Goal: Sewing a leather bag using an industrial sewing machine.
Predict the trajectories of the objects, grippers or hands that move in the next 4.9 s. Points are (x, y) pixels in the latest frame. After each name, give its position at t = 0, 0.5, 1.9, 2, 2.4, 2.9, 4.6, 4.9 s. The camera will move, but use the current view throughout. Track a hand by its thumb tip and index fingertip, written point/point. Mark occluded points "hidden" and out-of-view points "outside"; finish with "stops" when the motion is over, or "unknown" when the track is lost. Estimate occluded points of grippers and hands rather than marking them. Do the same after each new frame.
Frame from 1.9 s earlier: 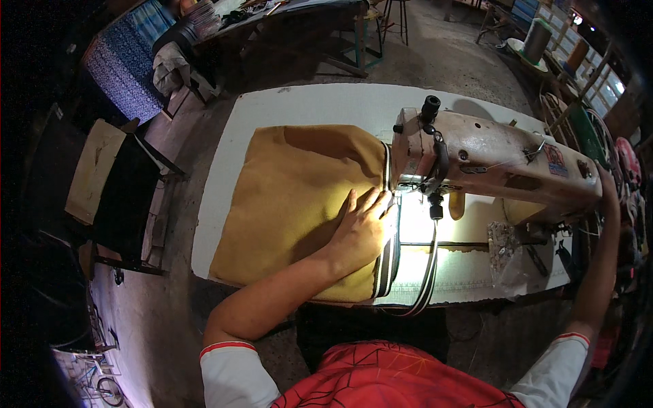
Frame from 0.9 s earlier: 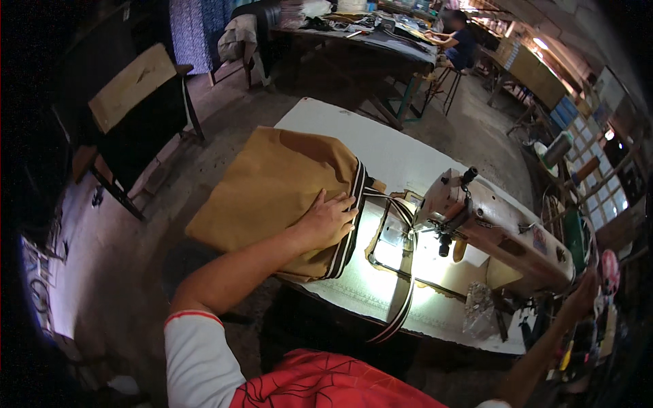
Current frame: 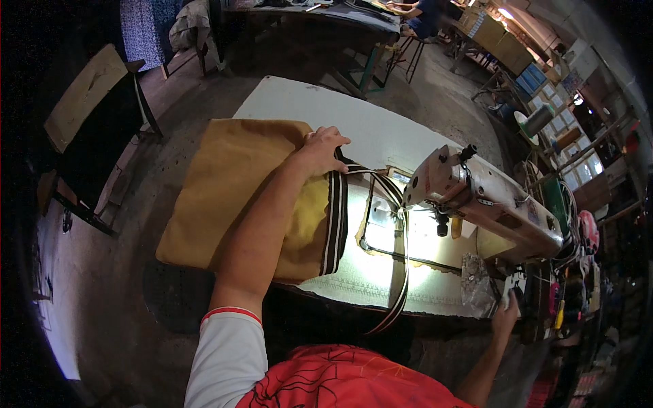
tan leather bag with striped trim: (250, 196) (249, 197) (242, 194) (243, 193) (242, 191) (245, 196) (283, 171) (299, 188)
black thread snips: (500, 298) (502, 302) (454, 278) (456, 276) hidden hidden (452, 237) (452, 237)
left hand: (344, 170)/(348, 144) (336, 166)/(342, 153) (324, 149)/(329, 129) (324, 149)/(328, 130) (325, 153)/(329, 138) (333, 158)/(337, 142) (317, 204)/(315, 202) (348, 250)/(343, 243)
right hand: (507, 297)/(512, 288) (502, 301)/(505, 293) (444, 277)/(449, 264) (449, 277)/(454, 264) (434, 248)/(444, 232) (421, 240)/(433, 224) (313, 270)/(303, 245) (374, 336)/(363, 313)

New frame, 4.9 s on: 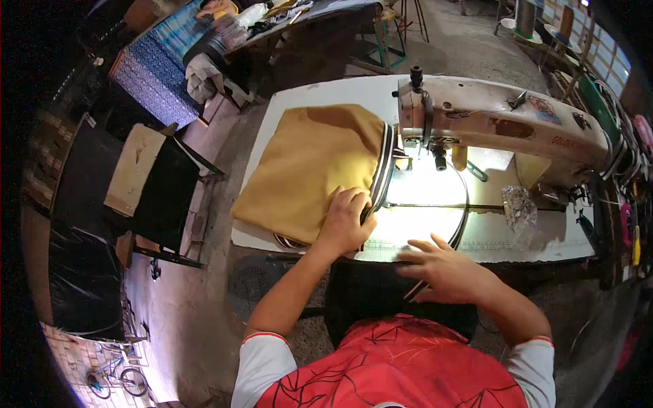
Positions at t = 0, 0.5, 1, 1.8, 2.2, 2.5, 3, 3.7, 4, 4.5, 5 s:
tan leather bag with striped trim: (311, 171) (319, 175) (320, 173) (321, 175) (320, 175) (323, 179) (327, 178) stops
black and white striped strap: (465, 209) (474, 207) (494, 191) (496, 204) (502, 207) (494, 195) (494, 195) (488, 187) stops
left hand: (373, 212)/(366, 207) (384, 206)/(370, 203) (385, 200)/(378, 200) (380, 211)/(376, 213) (382, 213)/(379, 215) (384, 215)/(381, 217) stops
right hand: (417, 294)/(401, 272) (451, 269)/(453, 264) (469, 211)/(463, 205) (430, 280)/(425, 260) (457, 277)/(447, 267) (432, 216)/(425, 209) (412, 234)/(394, 211) (422, 240)/(399, 220) (416, 239)/(394, 217) (417, 232)/(397, 212) (410, 231)/(394, 213)

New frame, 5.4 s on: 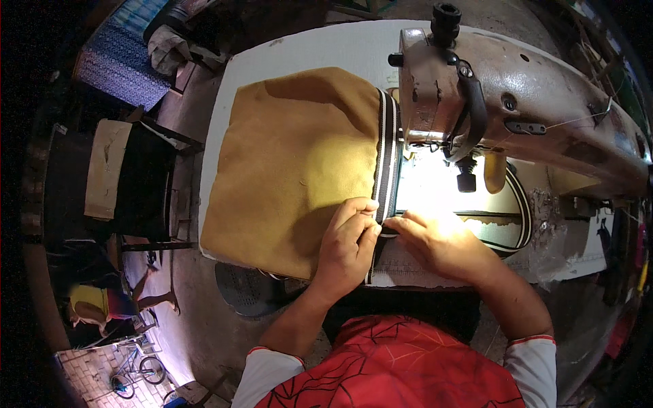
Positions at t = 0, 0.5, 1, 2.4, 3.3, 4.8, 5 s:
black and white striped strap: (524, 216) (524, 216) (525, 216) (524, 209) (522, 213) (530, 203) (528, 197)
left hand: (374, 226)/(371, 227) (375, 227)/(372, 228) (375, 226)/(370, 225) (369, 243)/(377, 222) (364, 242)/(377, 224) (390, 223)/(398, 196) (387, 225)/(395, 199)
right hand: (402, 242)/(391, 222) (397, 243)/(394, 231) (400, 239)/(389, 223) (395, 240)/(395, 228) (404, 239)/(390, 226) (417, 211)/(411, 178) (418, 206)/(407, 172)

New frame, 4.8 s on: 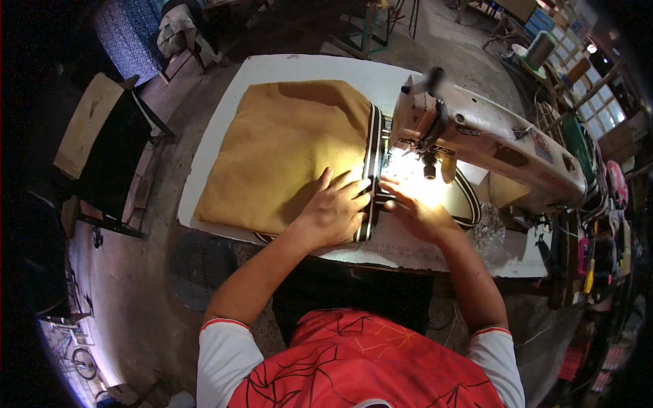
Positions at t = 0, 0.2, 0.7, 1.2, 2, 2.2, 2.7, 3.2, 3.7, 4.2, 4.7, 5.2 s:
tan leather bag with striped trim: (291, 158) (286, 160) (287, 161) (302, 146) (306, 145) (312, 142) (314, 149) (301, 158) (306, 156) (320, 155) (306, 148) (306, 143)
black and white striped strap: (473, 206) (472, 203) (472, 205) (475, 204) (474, 205) (477, 208) (445, 213) (419, 173) (406, 175) (414, 173) (432, 195) (482, 188)
left hand: (361, 216)/(369, 196) (358, 217)/(367, 197) (359, 215)/(368, 196) (377, 198)/(386, 181) (376, 196)/(383, 180) (378, 197)/(385, 182) (372, 194)/(374, 184) (358, 187)/(365, 175) (348, 182)/(359, 169) (367, 190)/(374, 176) (374, 194)/(376, 182) (375, 195)/(382, 178)
right hand: (384, 208)/(381, 182) (384, 207)/(379, 178) (389, 208)/(391, 180) (403, 200)/(392, 187) (398, 197)/(390, 184) (397, 198)/(390, 185) (469, 200)/(477, 188) (466, 157)/(470, 148) (442, 110)/(448, 101) (455, 124)/(451, 116) (450, 199)/(442, 188) (408, 204)/(399, 186)

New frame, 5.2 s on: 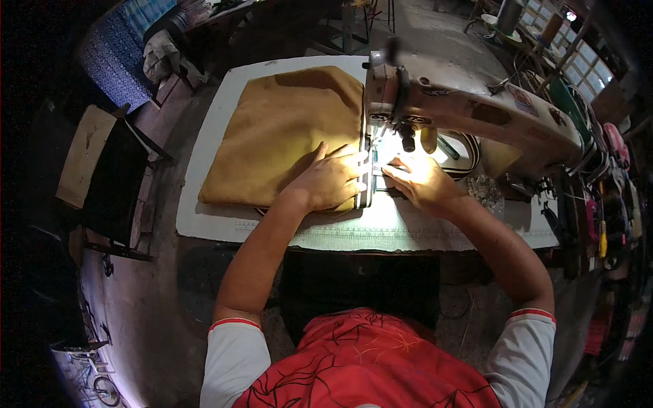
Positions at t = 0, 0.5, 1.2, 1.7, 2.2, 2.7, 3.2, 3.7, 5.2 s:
black and white striped strap: (471, 158) (469, 157) (468, 158) (469, 158) (459, 166) stops
left hand: (362, 181)/(369, 165) (362, 186)/(369, 167) (367, 191)/(371, 167) (367, 194)/(371, 165) (364, 194)/(372, 166) (361, 196)/(368, 168) unknown
right hand: (398, 187)/(386, 169) (387, 185)/(381, 170) (392, 181)/(390, 161) (392, 178)/(396, 145) (598, 135)/(590, 127) (588, 149)/(584, 142) (588, 143)/(584, 138) (570, 162)/(567, 151) (388, 205)/(390, 197)

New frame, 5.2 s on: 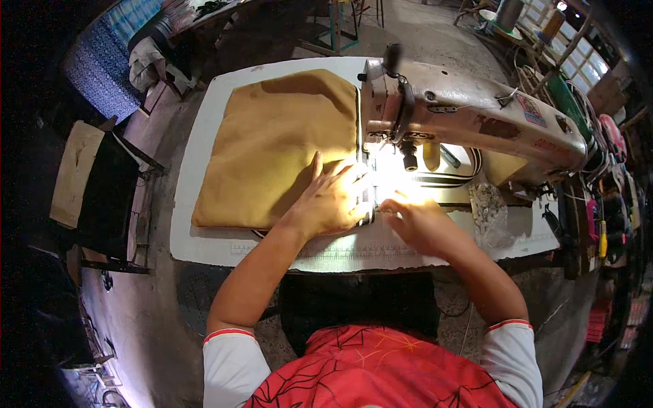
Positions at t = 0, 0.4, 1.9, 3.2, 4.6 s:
tan leather bag with striped trim: (283, 151) (275, 155) (277, 159) (281, 169) (279, 154)
right hand: (389, 221)/(390, 211) (574, 120)/(565, 124) (574, 148)/(571, 145) (597, 148)/(590, 154) (378, 184)/(391, 181)

